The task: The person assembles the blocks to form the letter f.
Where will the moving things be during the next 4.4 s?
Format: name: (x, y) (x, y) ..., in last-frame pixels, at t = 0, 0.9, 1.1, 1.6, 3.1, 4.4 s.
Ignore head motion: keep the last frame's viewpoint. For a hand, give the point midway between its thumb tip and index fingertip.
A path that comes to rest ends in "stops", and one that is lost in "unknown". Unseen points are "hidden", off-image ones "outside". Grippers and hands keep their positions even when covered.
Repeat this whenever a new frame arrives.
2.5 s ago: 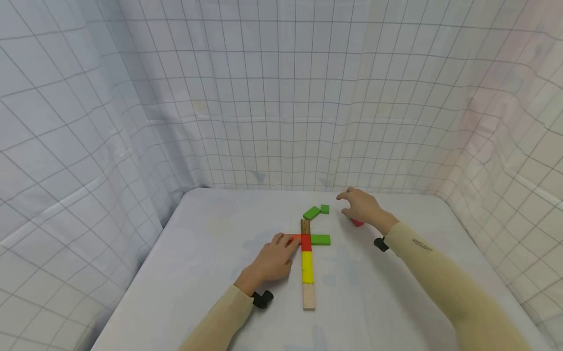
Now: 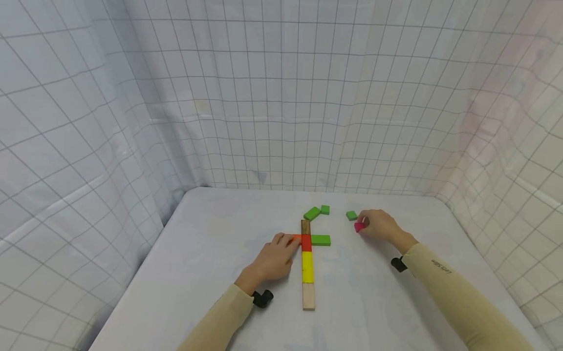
small pink square block: (359, 226) (359, 226) (360, 226) (361, 226) (340, 212) (336, 211)
right hand: (350, 228) (350, 228) (349, 228) (350, 228) (331, 214) (326, 214)

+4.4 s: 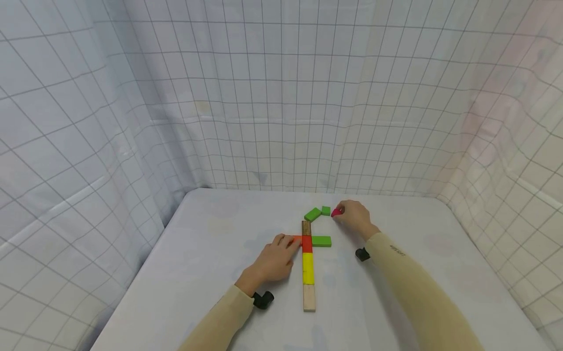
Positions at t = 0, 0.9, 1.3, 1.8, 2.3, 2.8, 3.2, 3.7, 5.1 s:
right hand: (326, 215) (326, 215) (333, 214) (342, 216) (342, 217) (343, 219) (343, 219) (344, 220) (339, 221)

